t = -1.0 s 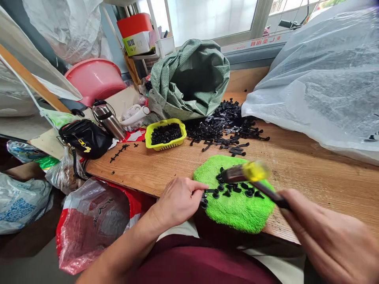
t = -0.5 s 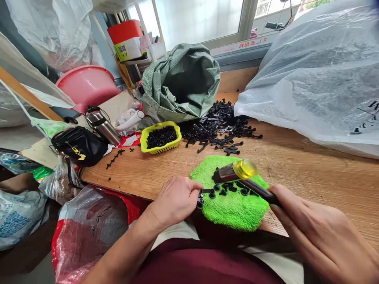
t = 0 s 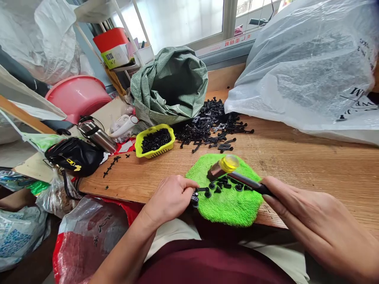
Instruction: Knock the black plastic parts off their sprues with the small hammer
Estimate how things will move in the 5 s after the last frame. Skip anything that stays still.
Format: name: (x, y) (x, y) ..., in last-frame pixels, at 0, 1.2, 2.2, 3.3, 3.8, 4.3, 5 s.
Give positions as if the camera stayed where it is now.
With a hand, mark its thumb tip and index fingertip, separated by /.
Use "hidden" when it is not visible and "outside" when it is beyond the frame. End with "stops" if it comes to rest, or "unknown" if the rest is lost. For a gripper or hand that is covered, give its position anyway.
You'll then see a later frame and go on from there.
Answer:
small hammer with yellow and black tips: (243, 180) (247, 182) (231, 190) hidden (283, 185) (270, 191) (262, 183)
black plastic sprue: (198, 193) (199, 192) (198, 194) (183, 180) (187, 168) (192, 170) (192, 173)
left hand: (193, 188)/(203, 189) (194, 187)/(201, 188) (192, 190)/(203, 189) (183, 178)/(188, 177) (191, 168)/(185, 161) (199, 170)/(193, 169) (201, 173)/(194, 173)
right hand: (273, 197)/(267, 205) (273, 201)/(269, 209) (268, 205)/(257, 208) unknown

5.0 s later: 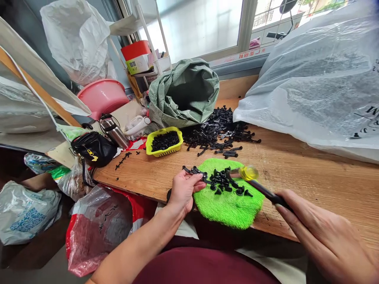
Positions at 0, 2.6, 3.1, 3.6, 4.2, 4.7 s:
small hammer with yellow and black tips: (261, 189) hidden (303, 186) (306, 186) (310, 187) (310, 186)
black plastic sprue: hidden (215, 155) (231, 151) (205, 155) hidden hidden
left hand: (204, 175)/(198, 173) (151, 167)/(153, 171) (232, 158)/(231, 155) (207, 154)/(210, 157) (199, 187)/(204, 170) (210, 177)/(213, 180)

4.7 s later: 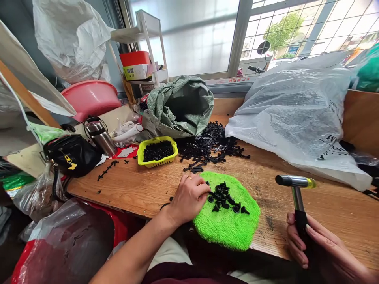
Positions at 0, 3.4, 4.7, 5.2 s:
small hammer with yellow and black tips: (298, 203) (257, 180) (255, 179) (251, 182)
black plastic sprue: hidden (200, 179) (207, 169) (211, 176)
left hand: (208, 191)/(211, 194) (206, 178)/(200, 175) (210, 174)/(201, 168) (213, 179)/(206, 173)
right hand: (303, 225)/(290, 222) (264, 201)/(261, 198) (265, 189)/(259, 202) unknown

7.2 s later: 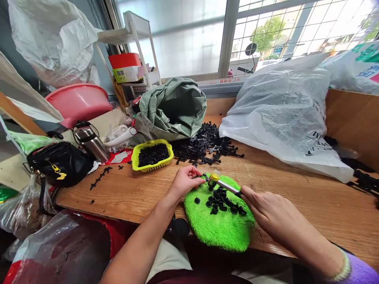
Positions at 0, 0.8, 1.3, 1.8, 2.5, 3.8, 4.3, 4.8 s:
small hammer with yellow and black tips: (229, 188) (254, 202) (236, 201) (226, 199) (215, 198) hidden hidden (248, 194)
black plastic sprue: (205, 177) (189, 205) (189, 202) (190, 203) (190, 202) (187, 184) (195, 187) (195, 186)
left hand: (209, 180)/(200, 177) (190, 200)/(192, 196) (188, 197)/(191, 195) (188, 198)/(192, 196) (188, 198)/(192, 197) (194, 186)/(189, 180) (203, 189)/(198, 185) (204, 190)/(195, 185)
right hand: (242, 196)/(239, 201) (273, 218)/(255, 207) (257, 212)/(241, 209) unknown

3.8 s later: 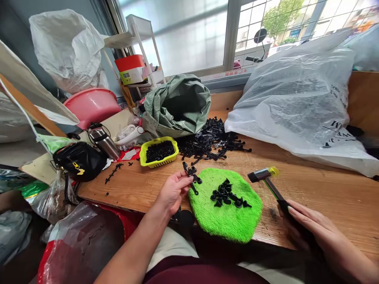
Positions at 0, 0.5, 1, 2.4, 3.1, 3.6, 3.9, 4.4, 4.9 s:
small hammer with yellow and black tips: hidden hidden (252, 186) (315, 193) (322, 194) (327, 195) (316, 195) (310, 194) (311, 194)
black plastic sprue: (191, 177) (199, 180) (199, 179) hidden hidden hidden hidden hidden hidden
black plastic sprue: hidden hidden hidden hidden hidden (204, 164) (191, 182) (222, 184) (195, 180)
left hand: (197, 178)/(194, 173) (208, 182)/(202, 178) (208, 183)/(200, 178) (141, 197)/(138, 203) (228, 150)/(231, 150) (208, 160)/(202, 154) (194, 183)/(189, 179) (234, 182)/(224, 181) (200, 171)/(194, 173)

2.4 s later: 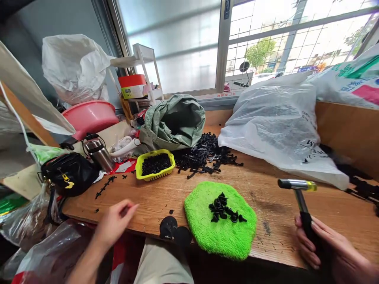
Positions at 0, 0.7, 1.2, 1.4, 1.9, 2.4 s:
small hammer with yellow and black tips: (303, 206) (308, 207) (312, 207) (303, 207) (298, 207) (299, 207)
black plastic sprue: hidden hidden (201, 178) (189, 196) (219, 198) (193, 194)
left hand: (136, 213)/(133, 221) (222, 164)/(225, 164) (206, 174)/(199, 168) (193, 197)/(186, 193) (230, 195)/(221, 195) (198, 184)/(192, 187)

